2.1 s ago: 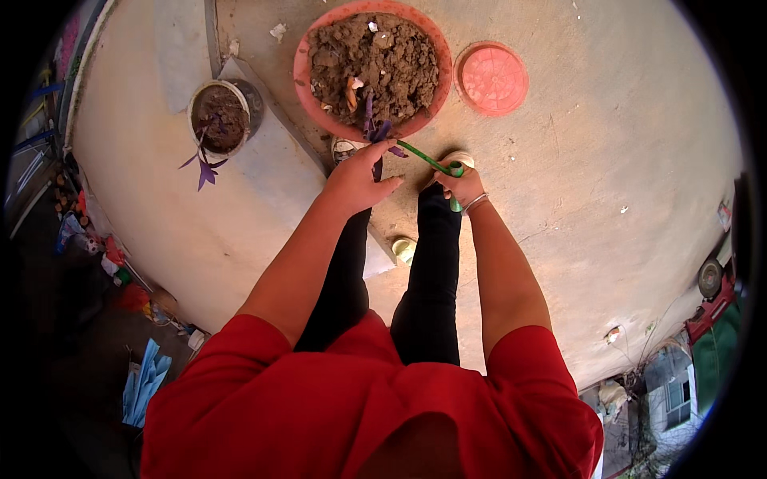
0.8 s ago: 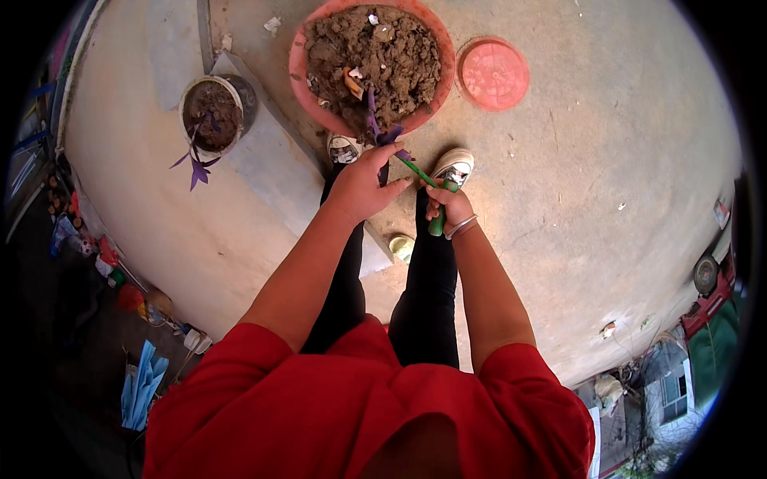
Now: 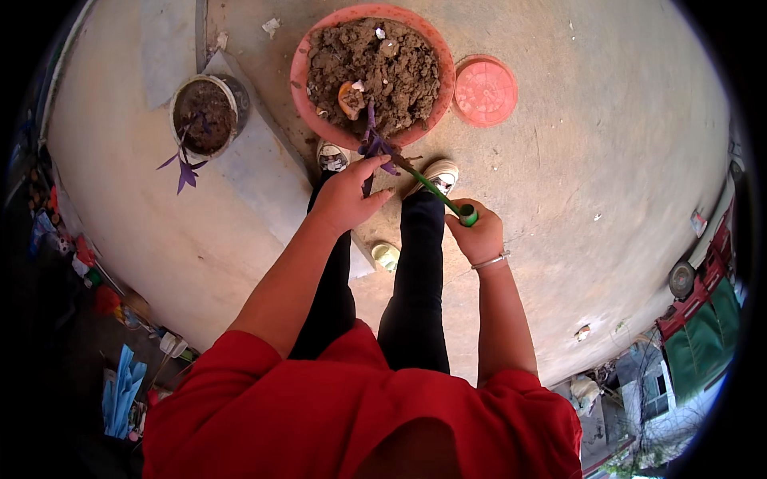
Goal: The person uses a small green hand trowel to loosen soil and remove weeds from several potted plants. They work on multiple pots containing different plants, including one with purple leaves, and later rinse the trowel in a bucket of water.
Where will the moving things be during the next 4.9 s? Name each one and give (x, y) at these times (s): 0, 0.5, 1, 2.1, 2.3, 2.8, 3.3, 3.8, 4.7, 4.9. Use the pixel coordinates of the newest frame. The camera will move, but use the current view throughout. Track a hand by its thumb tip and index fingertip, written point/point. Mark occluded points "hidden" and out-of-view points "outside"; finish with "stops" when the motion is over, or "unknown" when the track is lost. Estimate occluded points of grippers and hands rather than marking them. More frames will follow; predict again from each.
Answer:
small green hand trowel: (435, 192) (456, 105) (443, 132) (432, 155) (447, 163) (443, 172) (451, 175) (439, 172) (447, 88) (453, 96)
left hand: (388, 193)/(383, 157) (387, 193)/(383, 157) (383, 191)/(379, 155) (383, 194)/(377, 160) (384, 197)/(380, 163) (382, 195)/(382, 158) (382, 200)/(384, 158) (385, 213)/(391, 177) (391, 217)/(394, 192) (392, 219)/(395, 193)
right hand: (447, 216)/(454, 205) (476, 145)/(486, 131) (460, 166)/(465, 154) (446, 189)/(452, 174) (455, 207)/(464, 191) (456, 208)/(461, 192) (462, 212)/(466, 196) (459, 213)/(466, 199) (460, 136)/(477, 121) (463, 147)/(480, 133)

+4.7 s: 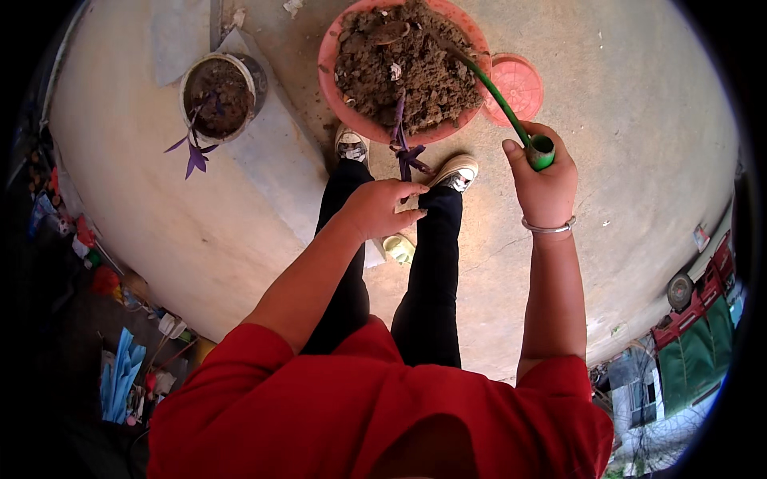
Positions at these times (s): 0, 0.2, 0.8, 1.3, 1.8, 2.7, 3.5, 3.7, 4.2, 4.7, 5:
small green hand trowel: (494, 92) (498, 101) (484, 104) (446, 115) (479, 142) (505, 187) (523, 331) (497, 348) (471, 353) (451, 357) (473, 359)
left hand: (420, 217)/(423, 190) (421, 219)/(424, 191) (420, 219)/(423, 193) (422, 217)/(425, 192) (417, 214)/(420, 188) (419, 226)/(423, 201) (183, 167)/(177, 60) (609, 229)/(637, 112) (647, 342)/(668, 300) (684, 349)/(698, 321) (698, 330)/(710, 307)
right hand: (504, 143)/(521, 130) (505, 155)/(522, 142) (478, 148)/(496, 131) (465, 154)/(471, 135) (483, 183)/(493, 164) (508, 227)/(518, 210) (513, 339)/(514, 335) (485, 356)/(487, 352) (393, 359)/(390, 358) (444, 358)/(441, 356) (465, 362)/(462, 361)

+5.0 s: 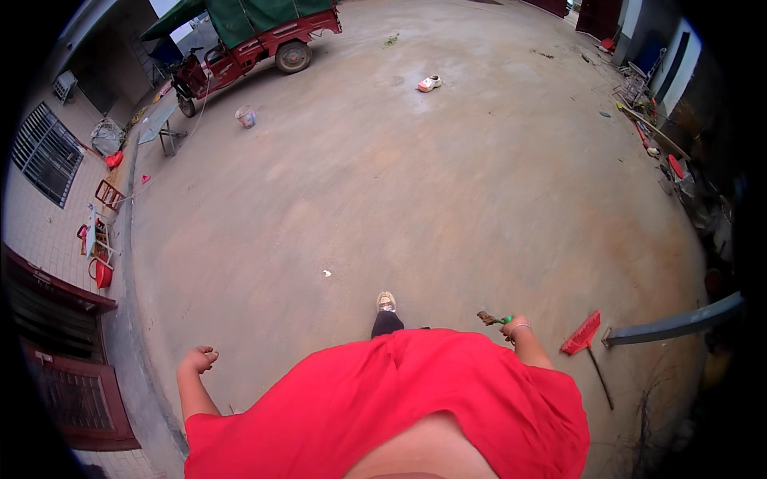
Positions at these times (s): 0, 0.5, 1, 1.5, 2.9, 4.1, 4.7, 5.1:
small green hand trowel: (496, 320) (498, 259) (496, 202) (464, 110) (428, 46) (435, 13) (442, 2) outside
left hand: (219, 353)/(212, 348) (288, 173)/(287, 167) (299, 134)/(294, 134) (295, 98)/(291, 101) (343, 22)/(343, 24) outside stops
right hand: (501, 332)/(506, 328) (505, 323)/(512, 321) (491, 208)/(495, 208) (463, 115)/(469, 115) (422, 46)/(428, 49) (429, 13)/(435, 16) (440, 13)/(444, 15) outside

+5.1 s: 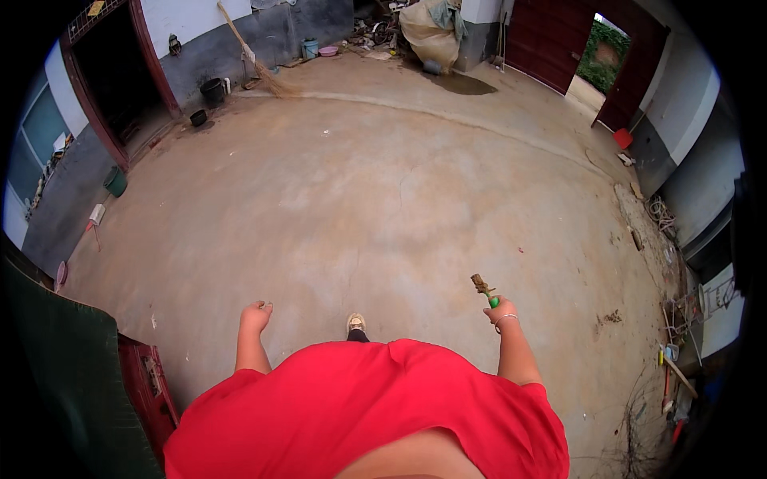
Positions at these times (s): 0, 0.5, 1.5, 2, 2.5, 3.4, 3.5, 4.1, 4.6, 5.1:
small green hand trowel: (488, 293) (455, 224) (406, 137) (389, 88) (377, 58) (385, 61) (382, 50) hidden hidden (332, 25)
left hand: (271, 304)/(262, 301) (290, 193)/(283, 192) (296, 100)/(290, 102) (297, 81)/(292, 85) (303, 66)/(299, 69) (320, 42)/(317, 44) (320, 41)/(317, 43) (313, 34)/(311, 36) (307, 33)/(305, 35) (303, 35)/(300, 38)
right hand: (485, 315)/(492, 306) (453, 307)/(461, 307) (405, 139)/(411, 138) (396, 126)/(403, 131) (377, 62)/(381, 61) (379, 60)/(385, 63) (379, 51)/(384, 52) (365, 49)/(369, 52) (364, 48)/(369, 49) (333, 25)/(335, 25)

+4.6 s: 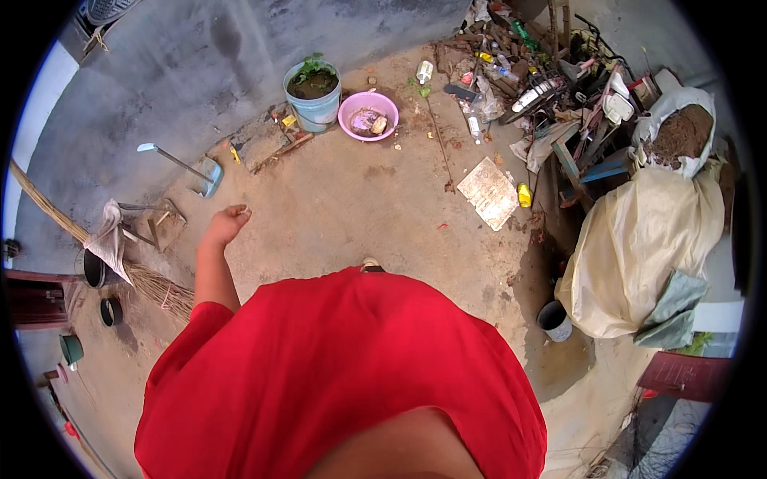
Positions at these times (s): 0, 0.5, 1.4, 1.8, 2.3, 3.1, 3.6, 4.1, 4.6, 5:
small green hand trowel: hidden (400, 96) (329, 88) (326, 92) (332, 96) (333, 82) (328, 81) (333, 83) (341, 77) (329, 88)
left hand: (249, 211)/(243, 206) (251, 151)/(246, 153) (276, 114)/(271, 117) (293, 116)/(290, 120) (300, 114)/(298, 119) (317, 99)/(313, 101) (327, 94)/(324, 92) (323, 98)/(321, 100) (318, 104)/(317, 106) (317, 105)/(315, 107)
right hand: (457, 326)/(468, 320) (402, 103)/(409, 101) (328, 90)/(335, 93) (324, 94)/(330, 93) (333, 97)/(335, 98) (333, 88)/(338, 84) (325, 87)/(333, 84) (334, 87)/(339, 84) (348, 75)/(349, 78) (332, 86)/(335, 88)

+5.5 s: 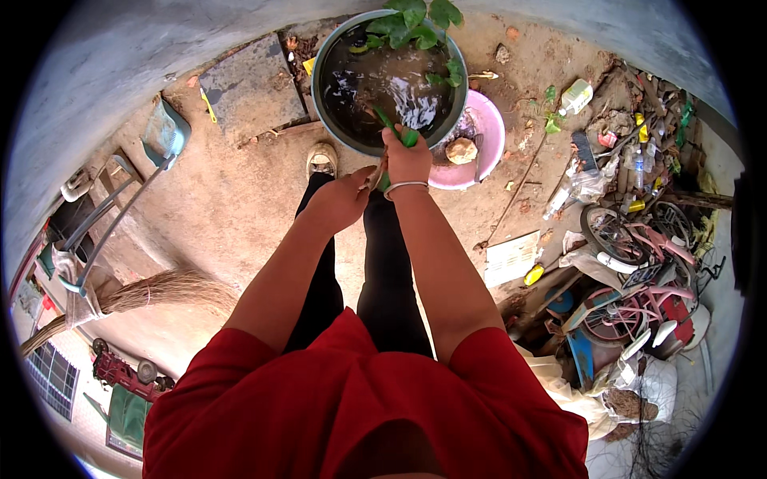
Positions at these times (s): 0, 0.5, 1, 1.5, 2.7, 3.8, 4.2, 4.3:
small green hand trowel: (387, 122) (398, 140) (431, 145) (389, 126) (406, 122) (442, 136) (425, 113) (437, 125)
right hand: (385, 129)/(393, 129) (408, 153)/(409, 151) (454, 163)/(448, 161) (390, 135)/(397, 131) (409, 136)/(413, 131) (449, 157)/(450, 147) (434, 132)/(433, 127) (446, 141)/(445, 136)

